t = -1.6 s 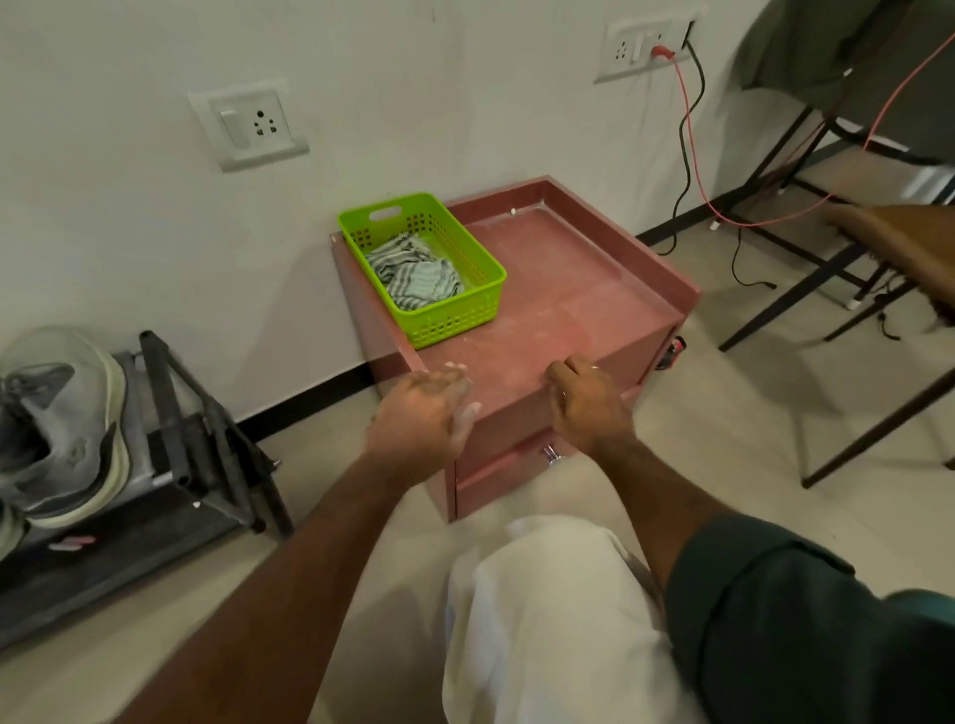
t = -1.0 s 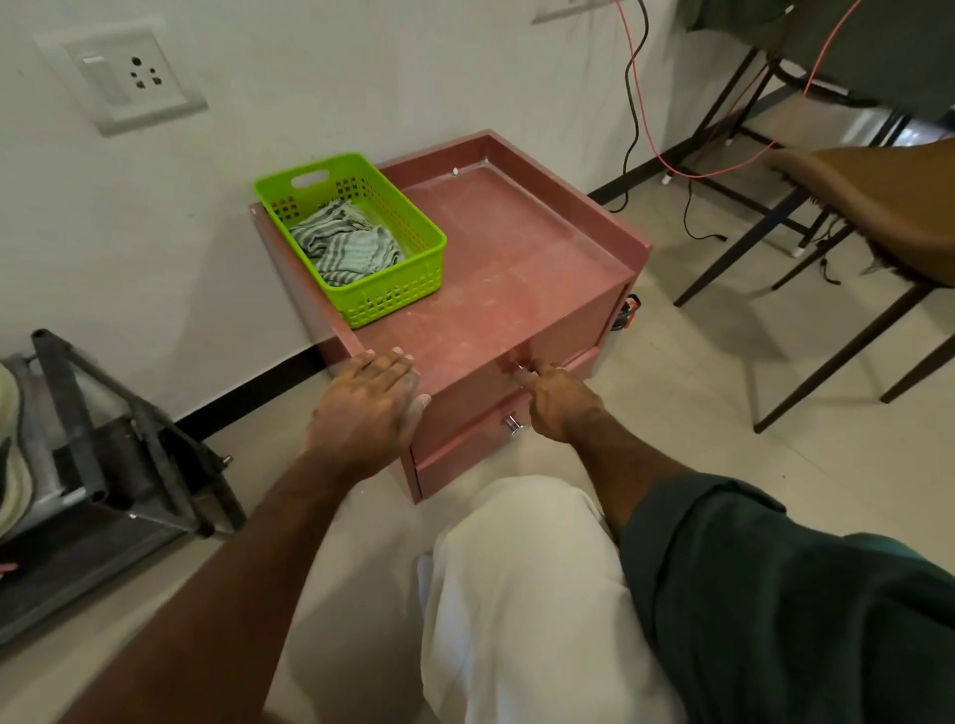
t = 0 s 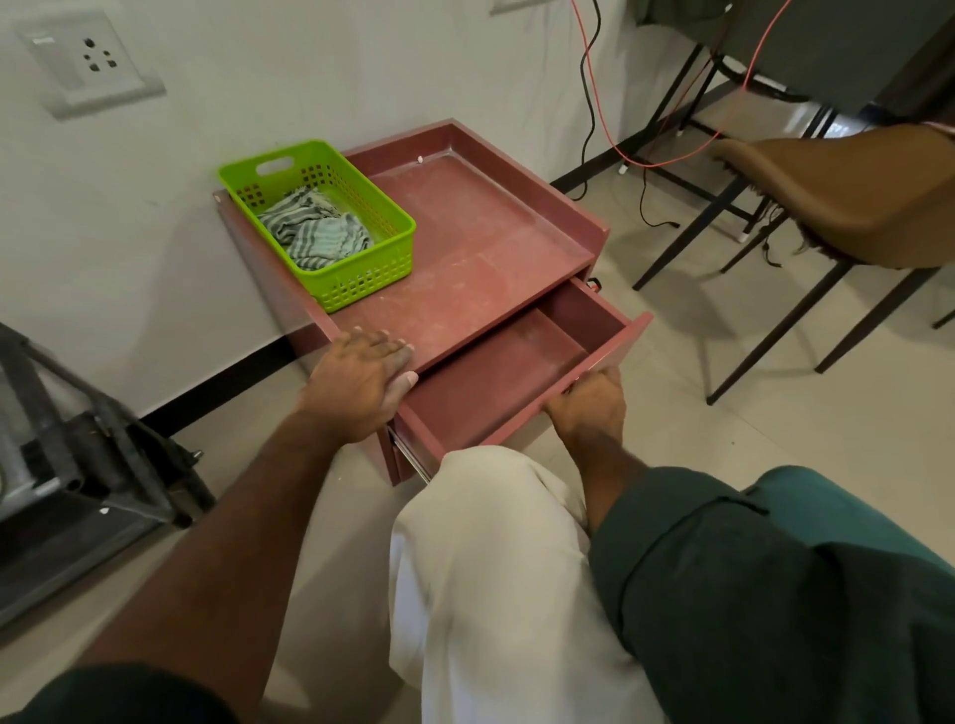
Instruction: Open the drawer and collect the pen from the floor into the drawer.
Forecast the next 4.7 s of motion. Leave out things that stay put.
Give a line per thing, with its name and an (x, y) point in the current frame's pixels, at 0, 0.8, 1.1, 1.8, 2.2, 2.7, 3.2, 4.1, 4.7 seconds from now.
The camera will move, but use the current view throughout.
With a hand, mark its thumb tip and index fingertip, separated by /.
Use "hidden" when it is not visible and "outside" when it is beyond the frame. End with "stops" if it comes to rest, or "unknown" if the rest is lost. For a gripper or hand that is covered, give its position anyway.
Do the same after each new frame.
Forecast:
left hand: (410, 377)/(400, 359) (170, 409)/(160, 420) outside outside outside outside outside outside outside
right hand: (545, 387)/(565, 370) (286, 381)/(280, 386) outside outside outside outside outside outside outside

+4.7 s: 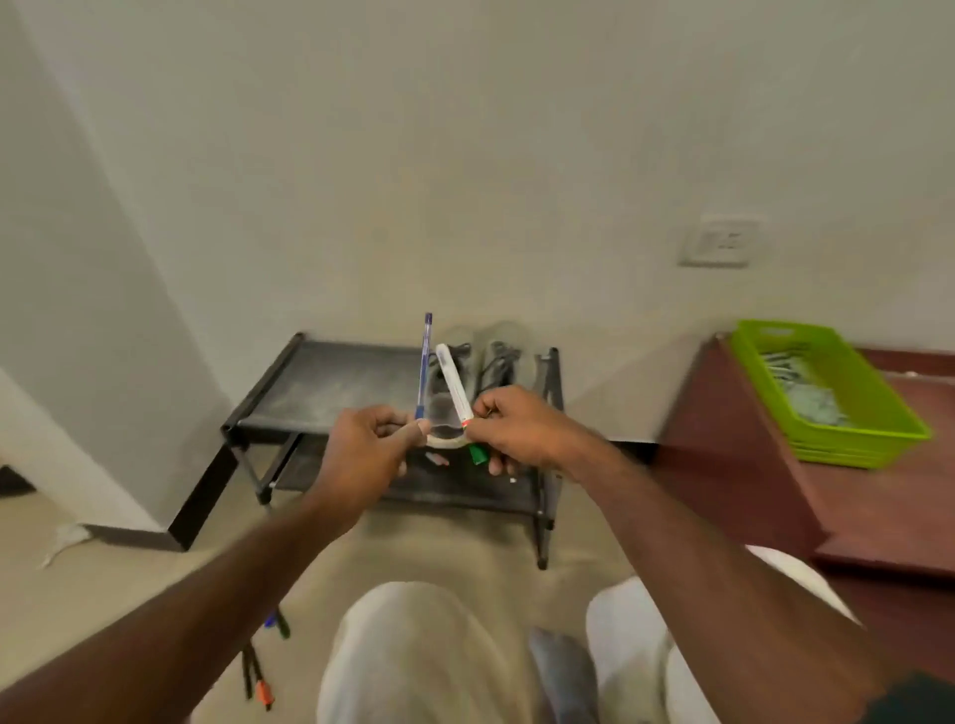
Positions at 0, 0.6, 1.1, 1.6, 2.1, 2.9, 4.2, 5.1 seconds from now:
clear blue ballpoint pen: (424, 369) outside (938, 622) (927, 632) (915, 644) hidden hidden hidden
white marker with green cap: (460, 400) outside outside (913, 640) (893, 651) stops
black pen with blue cap: (246, 669) (246, 669) (246, 669) (246, 669) (246, 669) (246, 669) (251, 641) (267, 601)
dark pen with teal cap: (282, 622) (282, 622) (282, 622) (282, 622) (282, 622) (282, 622) (282, 597) (304, 565)
left hand: (427, 427)/(424, 440) outside (929, 649)/(897, 626) (895, 673)/(858, 640) (898, 625)/(873, 616) (315, 456)/(294, 467) (253, 676)/(254, 674) (280, 624)/(280, 630)
right hand: (470, 435)/(475, 440) outside outside (949, 682)/(953, 673) outside (395, 467)/(393, 470) (289, 617)/(297, 606) (321, 580)/(329, 578)

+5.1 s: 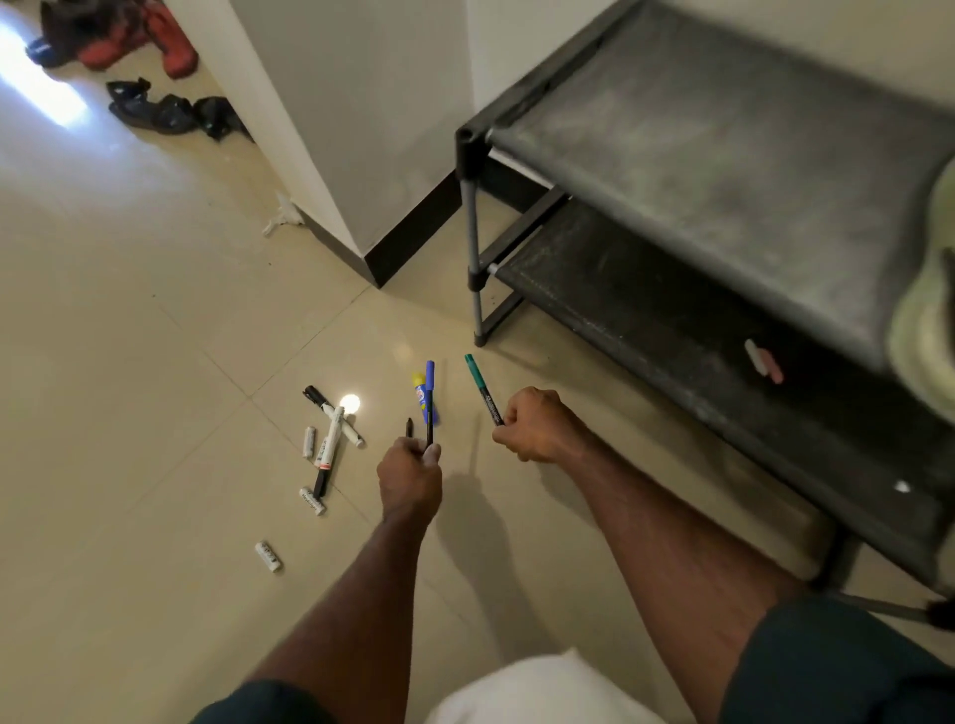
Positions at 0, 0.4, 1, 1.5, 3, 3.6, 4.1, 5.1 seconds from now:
black pen with blue cap: (430, 403) (516, 407) hidden hidden outside stops
dark pen with teal cap: (483, 390) (616, 398) hidden hidden hidden hidden hidden hidden
black pen with orange cap: (409, 430) (409, 430) (409, 430) (409, 430) (409, 430) (409, 430) (409, 430) (411, 450)
left hand: (434, 443)/(433, 449) (483, 462)/(475, 474) unknown
right hand: (498, 429)/(509, 432) (653, 486)/(664, 513) unknown

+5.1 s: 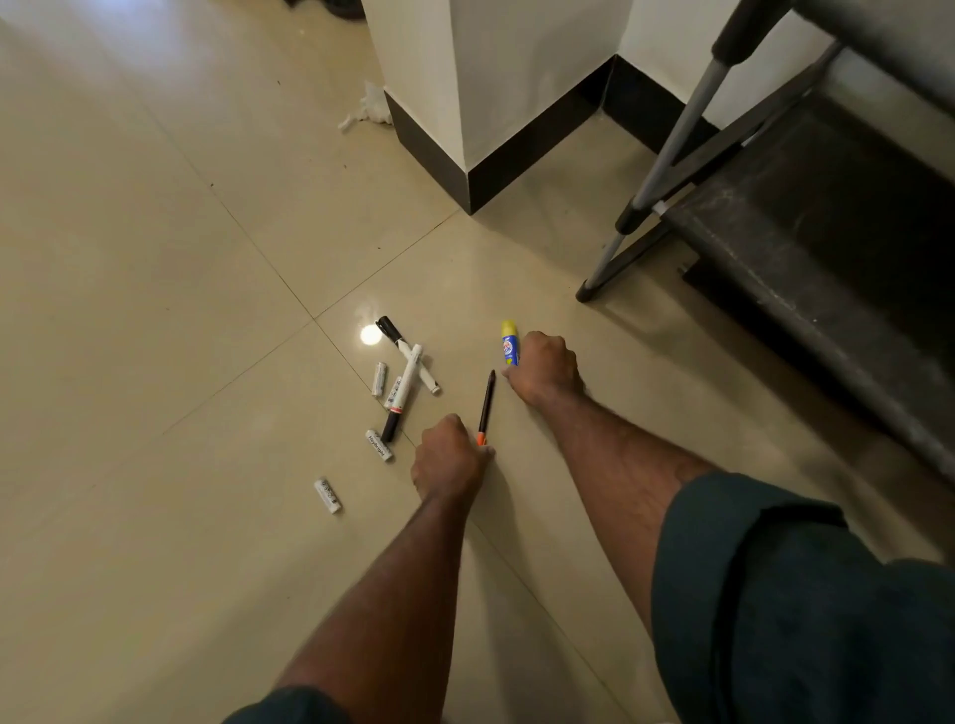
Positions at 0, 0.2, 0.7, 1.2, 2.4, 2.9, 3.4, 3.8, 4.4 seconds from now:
black pen with orange cap: (486, 411) (475, 410) (540, 367) hidden hidden hidden outside stops
blue and yellow glue stick: (510, 346) (507, 351) (617, 340) hidden hidden outside outside stops
left hand: (490, 448)/(468, 442) (472, 449)/(462, 444) (559, 401)/(543, 407) unknown
right hand: (506, 368)/(529, 356) (515, 377)/(532, 363) (644, 372)/(634, 373) unknown

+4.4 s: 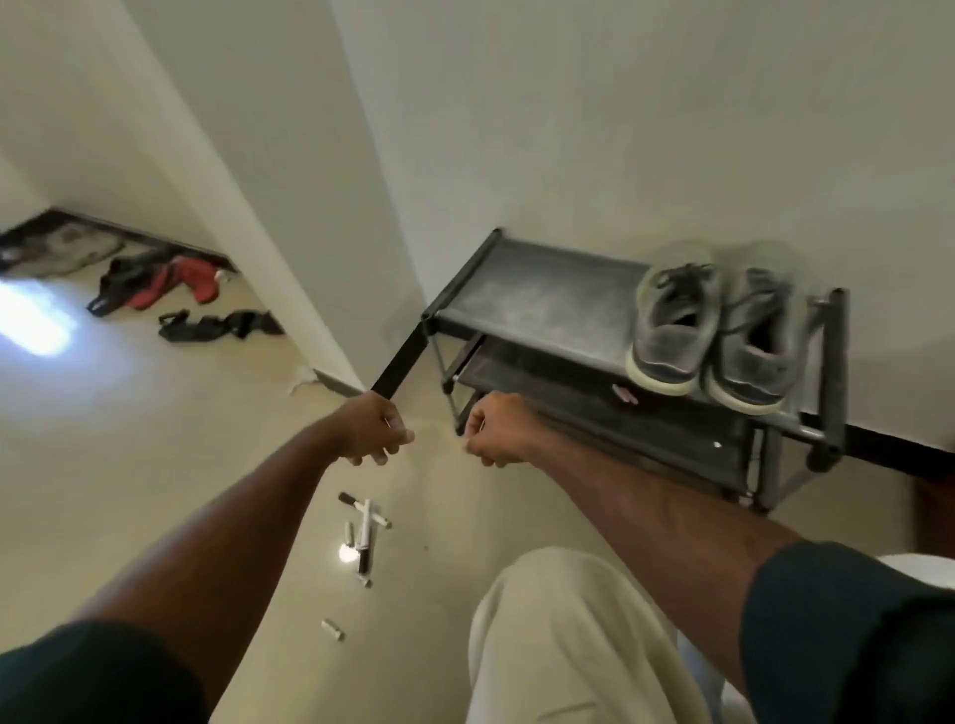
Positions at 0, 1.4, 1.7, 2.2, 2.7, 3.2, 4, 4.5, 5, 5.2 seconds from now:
white marker with black cap and red band: (364, 536) (364, 536) (364, 536) (364, 536) (362, 522) (424, 445) outside outside outside outside
small white battery: (333, 628) (334, 608) (347, 600) (340, 582) (345, 580) (372, 442) outside outside outside outside
small white battery: (364, 579) (345, 575) (346, 575) (347, 576) (352, 575) (385, 442) outside outside outside outside
left hand: (413, 435)/(400, 442) (339, 609)/(346, 615) (355, 596)/(359, 605) (353, 579)/(358, 588) (356, 578)/(362, 586) (386, 447)/(390, 452) outside outside outside outside
right hand: (472, 444)/(472, 446) (352, 580)/(354, 584) (370, 577)/(369, 576) (357, 577)/(361, 572) (361, 551)/(376, 541) (439, 463)/(441, 461) outside outside outside outside

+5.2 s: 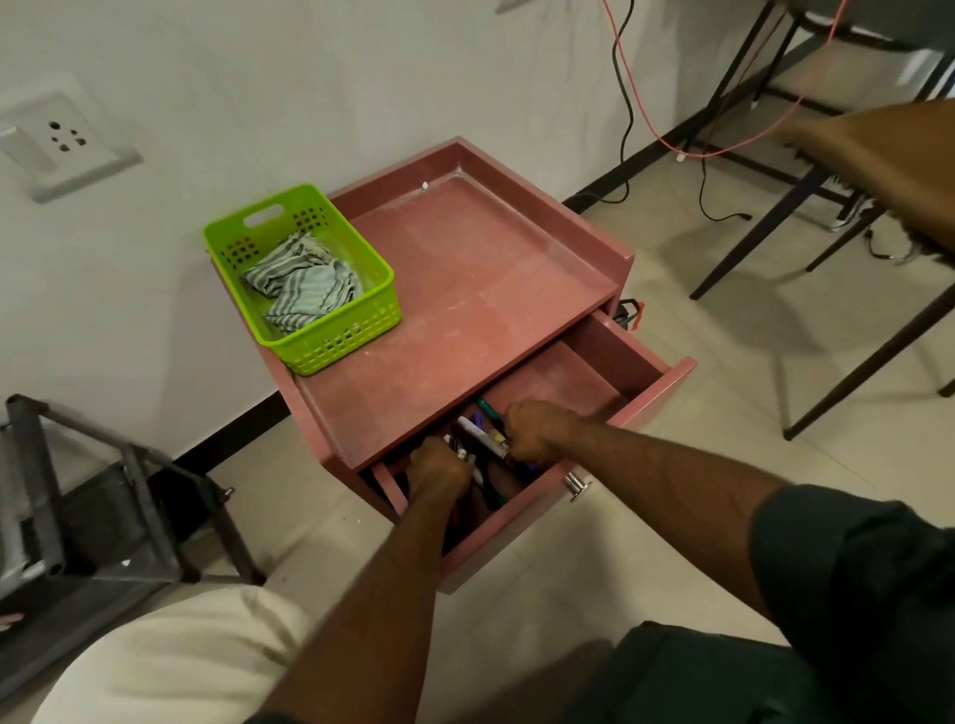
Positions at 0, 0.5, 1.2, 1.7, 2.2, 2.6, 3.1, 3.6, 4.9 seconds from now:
white marker with black cap: outside outside outside outside outside outside outside outside (138, 425)
small white battery: (454, 446) (473, 494) stops
small white battery: (466, 457) (481, 517) hidden hidden hidden hidden hidden hidden hidden
small white battery: outside outside outside outside outside outside outside outside (36, 450)
left hand: (468, 458)/(451, 462) (448, 481)/(443, 484) outside outside outside outside outside outside (53, 491)/(36, 520)
right hand: (517, 449)/(530, 449) (504, 438)/(496, 447) outside outside outside outside outside outside (256, 431)/(266, 435)

